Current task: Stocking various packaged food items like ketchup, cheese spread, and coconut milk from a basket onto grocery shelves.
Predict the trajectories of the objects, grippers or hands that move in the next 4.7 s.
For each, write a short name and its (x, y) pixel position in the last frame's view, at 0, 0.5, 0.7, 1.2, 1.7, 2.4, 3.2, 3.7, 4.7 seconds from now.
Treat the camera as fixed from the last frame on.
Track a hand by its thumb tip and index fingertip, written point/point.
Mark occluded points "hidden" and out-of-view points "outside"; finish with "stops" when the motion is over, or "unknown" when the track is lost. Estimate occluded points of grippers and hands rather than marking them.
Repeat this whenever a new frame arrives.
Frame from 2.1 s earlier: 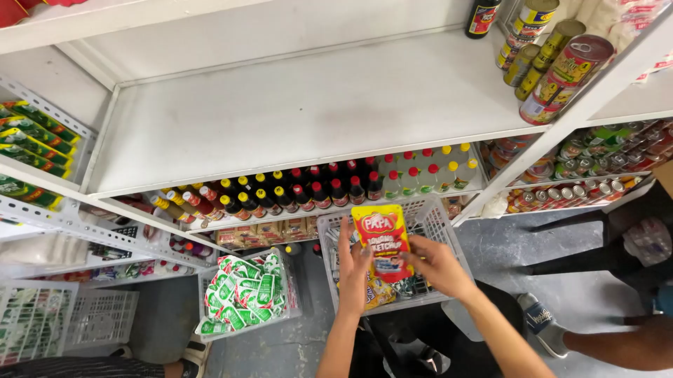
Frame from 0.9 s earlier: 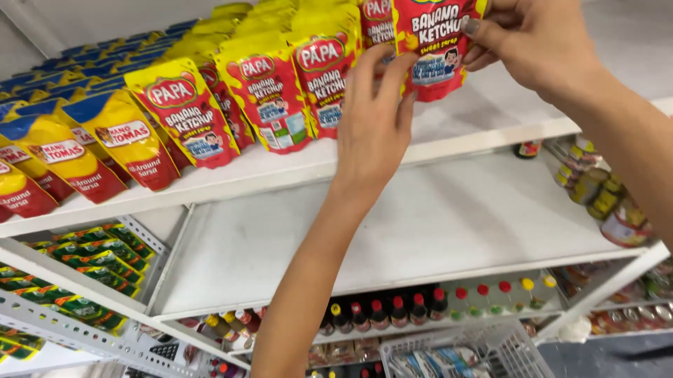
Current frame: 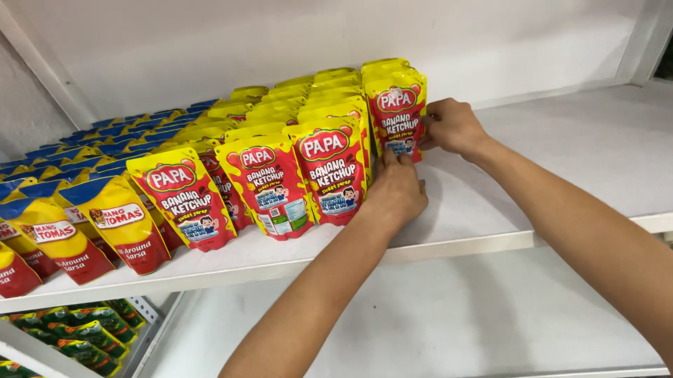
left hand: (422, 186)/(403, 159) (427, 181)/(395, 154) (426, 184)/(396, 158) (427, 185)/(397, 163) (428, 189)/(395, 164) (431, 180)/(408, 156) outside outside outside
right hand: (425, 119)/(420, 127) (421, 129)/(417, 128) (420, 131)/(415, 133) (421, 130)/(417, 134) (418, 134)/(416, 136) (426, 139)/(445, 109) outside outside outside

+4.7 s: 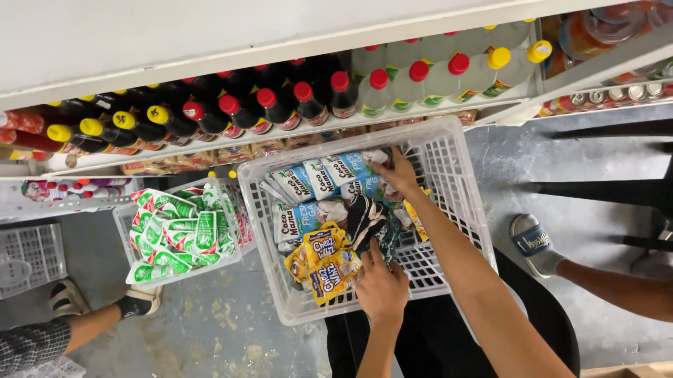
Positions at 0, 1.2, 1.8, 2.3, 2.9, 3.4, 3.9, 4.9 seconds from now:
Papa banana ketchup pouch: hidden (384, 162) (372, 170) (376, 171) (396, 183) (398, 259) (388, 238) (357, 285)
dark patterned cleaning cloth: (372, 224) (367, 228) (372, 232) (374, 233) (386, 232) (378, 229) (405, 220) (452, 282)
blue Coco Mama coconut milk pouch: (352, 167) (333, 175) (334, 172) (334, 172) (357, 169) (371, 192) stops
left hand: (392, 265)/(371, 240) (393, 260)/(380, 250) (392, 261)/(380, 253) (393, 260)/(381, 253) (403, 255)/(382, 241) (419, 260)/(376, 241) (405, 257)/(379, 242) (360, 329)/(347, 284)
right hand: (371, 165)/(393, 144) (364, 169)/(370, 159) (370, 182)/(371, 158) (378, 177)/(376, 164) (408, 190)/(406, 186) (411, 260)/(408, 252) (403, 222)/(397, 204) (460, 326)/(479, 317)

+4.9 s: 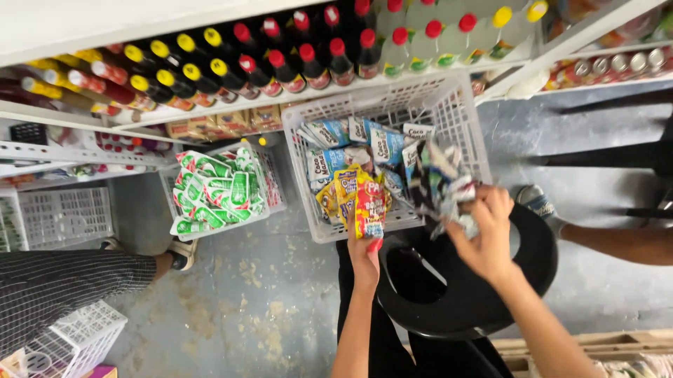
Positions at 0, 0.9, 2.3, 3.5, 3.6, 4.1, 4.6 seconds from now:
Papa banana ketchup pouch: (368, 208) (450, 296) (393, 245) (281, 207) (293, 215) (256, 180) (215, 139)
dark patterned cleaning cloth: (442, 189) (518, 312) (428, 318) (356, 276) (340, 280) (232, 244) (293, 212)
left hand: (370, 238)/(360, 208) (438, 363)/(430, 274) (366, 294)/(400, 265) (252, 198)/(228, 140) (251, 216)/(184, 142) (99, 235)/(252, 115) (70, 105)/(193, 4)
right hand: (447, 221)/(460, 210) (497, 217)/(478, 210) (417, 370)/(398, 347) (373, 211)/(360, 194) (351, 233)/(343, 197) (234, 255)/(176, 234) (283, 240)/(254, 217)

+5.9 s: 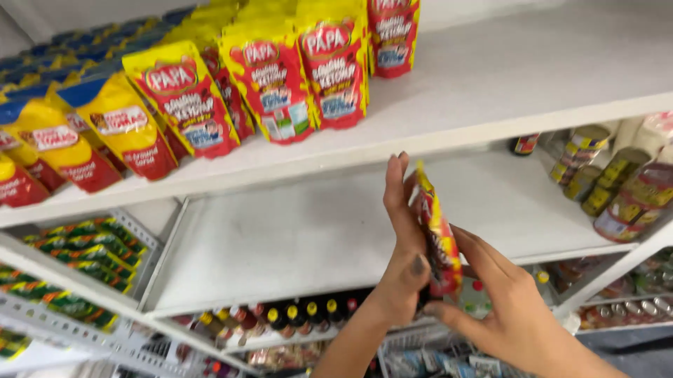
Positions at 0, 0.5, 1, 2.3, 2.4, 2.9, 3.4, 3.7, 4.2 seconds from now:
Papa banana ketchup pouch: (436, 233) outside (380, 22) (378, 34) (381, 36) (406, 50) hidden hidden hidden
left hand: (418, 260)/(395, 163) (439, 70)/(400, 1) (406, 93)/(391, 61) (399, 100)/(385, 74) (397, 99)/(386, 82) (457, 118)/(463, 105) (450, 296)/(449, 291) (452, 368)/(450, 364) outside
right hand: (437, 305)/(452, 229) (453, 10)/(446, 4) (398, 28)/(389, 30) (410, 71)/(411, 59) (420, 65)/(422, 48) (484, 140)/(476, 134) (489, 292)/(480, 287) outside/(469, 367) outside

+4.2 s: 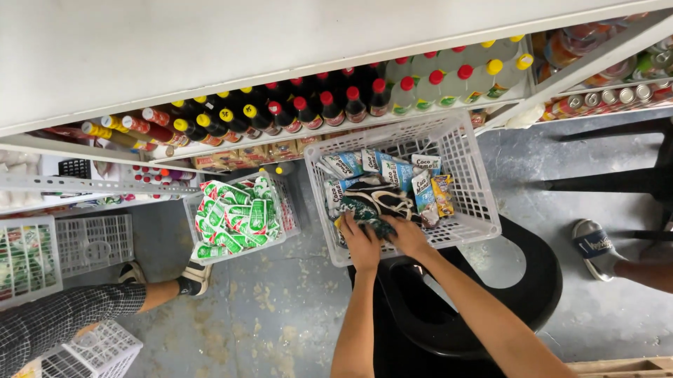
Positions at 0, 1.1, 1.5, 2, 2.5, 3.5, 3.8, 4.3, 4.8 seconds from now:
dark patterned cleaning cloth: (376, 207) (466, 211) (475, 233) (468, 249) (462, 247) outside outside hidden hidden
yellow Cheez Whiz pouch: hidden (370, 239) (370, 239) (381, 235) (379, 236) (364, 284) (372, 309) (394, 314) outside
left hand: (367, 226)/(347, 210) (406, 221)/(406, 219) (413, 221)/(415, 215) (381, 246)/(353, 220) (377, 242)/(347, 227) (377, 291)/(381, 274) (355, 335)/(365, 311) outside/(307, 377) (383, 370)/(401, 302)
right hand: (388, 236)/(380, 214) (456, 225)/(470, 193) (463, 219)/(471, 200) (461, 225)/(466, 207) (460, 227)/(465, 210) (380, 273)/(371, 242) (387, 237)/(387, 230) (430, 338)/(441, 276) outside

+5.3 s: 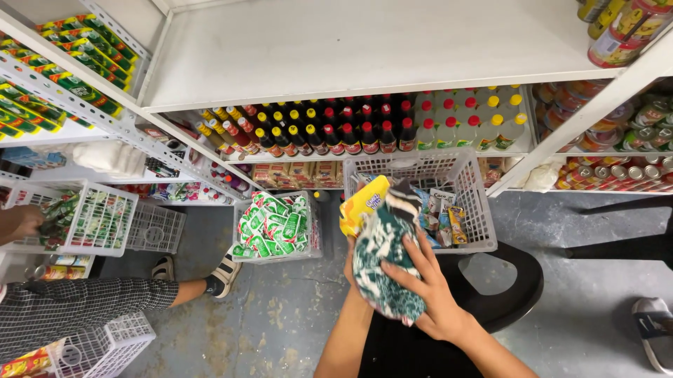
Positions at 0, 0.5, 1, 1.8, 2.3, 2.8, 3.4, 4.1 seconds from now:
dark patterned cleaning cloth: (387, 257) (445, 282) (398, 225) (413, 75) outside outside outside outside
yellow Cheez Whiz pouch: (364, 208) (363, 211) (353, 151) outside outside outside outside outside
left hand: (352, 239)/(371, 193) (327, 225)/(386, 194) (349, 161)/(312, 126) (318, 43)/(321, 12) outside outside outside outside
right hand: (398, 301)/(387, 264) (455, 292)/(437, 262) (375, 187)/(388, 168) (370, 25)/(374, 17) outside outside outside outside

